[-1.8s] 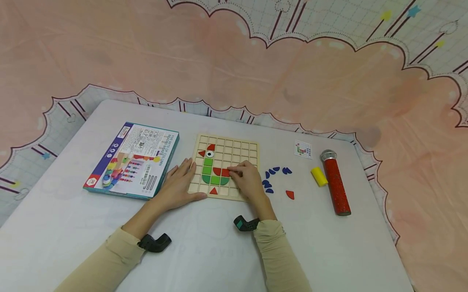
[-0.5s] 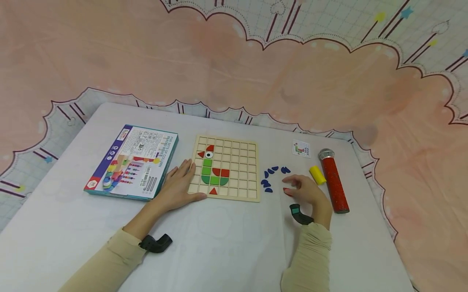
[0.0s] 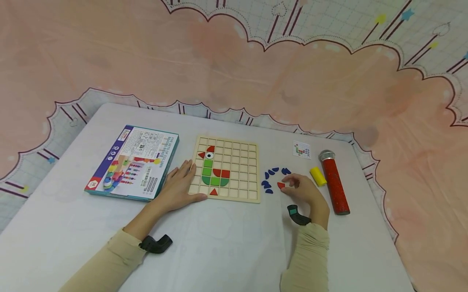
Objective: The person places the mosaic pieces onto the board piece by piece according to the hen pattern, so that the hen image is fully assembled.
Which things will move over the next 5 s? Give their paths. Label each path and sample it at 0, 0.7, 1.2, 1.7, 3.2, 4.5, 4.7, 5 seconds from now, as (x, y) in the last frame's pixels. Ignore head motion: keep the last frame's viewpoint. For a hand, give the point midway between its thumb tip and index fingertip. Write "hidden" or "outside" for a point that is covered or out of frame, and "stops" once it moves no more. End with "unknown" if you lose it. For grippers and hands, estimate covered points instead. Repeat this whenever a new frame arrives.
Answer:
red quarter-circle mosaic piece: (281, 186) (277, 183) (276, 181) (276, 181) (240, 171) (233, 175) stops
right hand: (276, 185) (274, 183) (271, 182) (271, 182) (238, 170) (229, 173) stops

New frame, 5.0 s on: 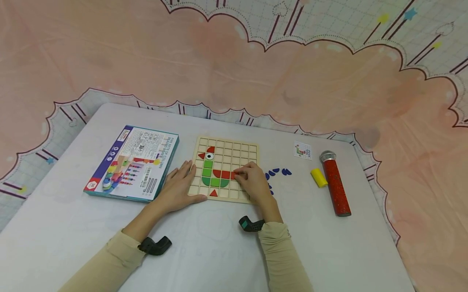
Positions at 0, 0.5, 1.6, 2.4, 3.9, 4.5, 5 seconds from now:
blue semicircle mosaic piece: (289, 172) (289, 172) (286, 171) (258, 168) (236, 170) stops
right hand: (229, 175) (245, 165) (281, 172) (254, 166) (232, 166) (232, 168) (255, 159)

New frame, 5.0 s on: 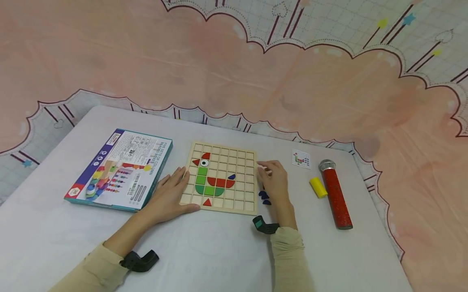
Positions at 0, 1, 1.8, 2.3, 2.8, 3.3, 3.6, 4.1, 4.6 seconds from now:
blue semicircle mosaic piece: (279, 179) (280, 178) (257, 168) (243, 172) stops
right hand: (253, 166) (273, 178) (251, 168) (240, 169) (241, 168) (240, 169) stops

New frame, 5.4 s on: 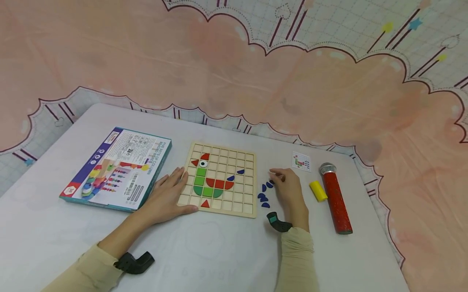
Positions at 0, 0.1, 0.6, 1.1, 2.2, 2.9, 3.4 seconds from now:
blue semicircle mosaic piece: (272, 181) (272, 181) (273, 181) (263, 174) (247, 172) stops
right hand: (265, 173) (268, 175) (268, 182) (258, 175) (243, 172) (244, 172) (257, 169)

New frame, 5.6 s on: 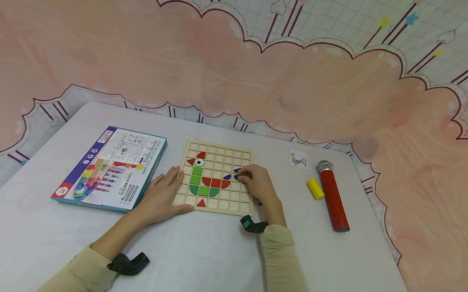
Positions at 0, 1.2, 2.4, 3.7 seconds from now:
blue semicircle mosaic piece: hidden hidden (260, 185) (244, 180)
right hand: (233, 176) (232, 177) (256, 183) (241, 178)

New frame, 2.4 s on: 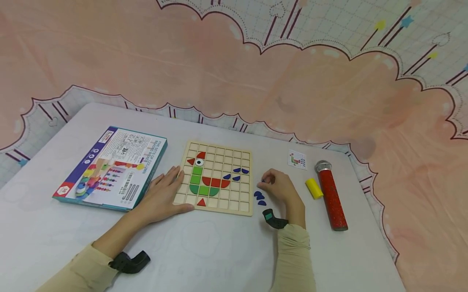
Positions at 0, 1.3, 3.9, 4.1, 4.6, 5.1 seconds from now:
blue semicircle mosaic piece: (260, 185) (243, 179) stops
blue semicircle mosaic piece: (257, 194) (257, 194) (257, 182) (258, 179) (241, 182) (235, 186)
right hand: (255, 183) (241, 178) (251, 183) (252, 181) (239, 181) (233, 184)

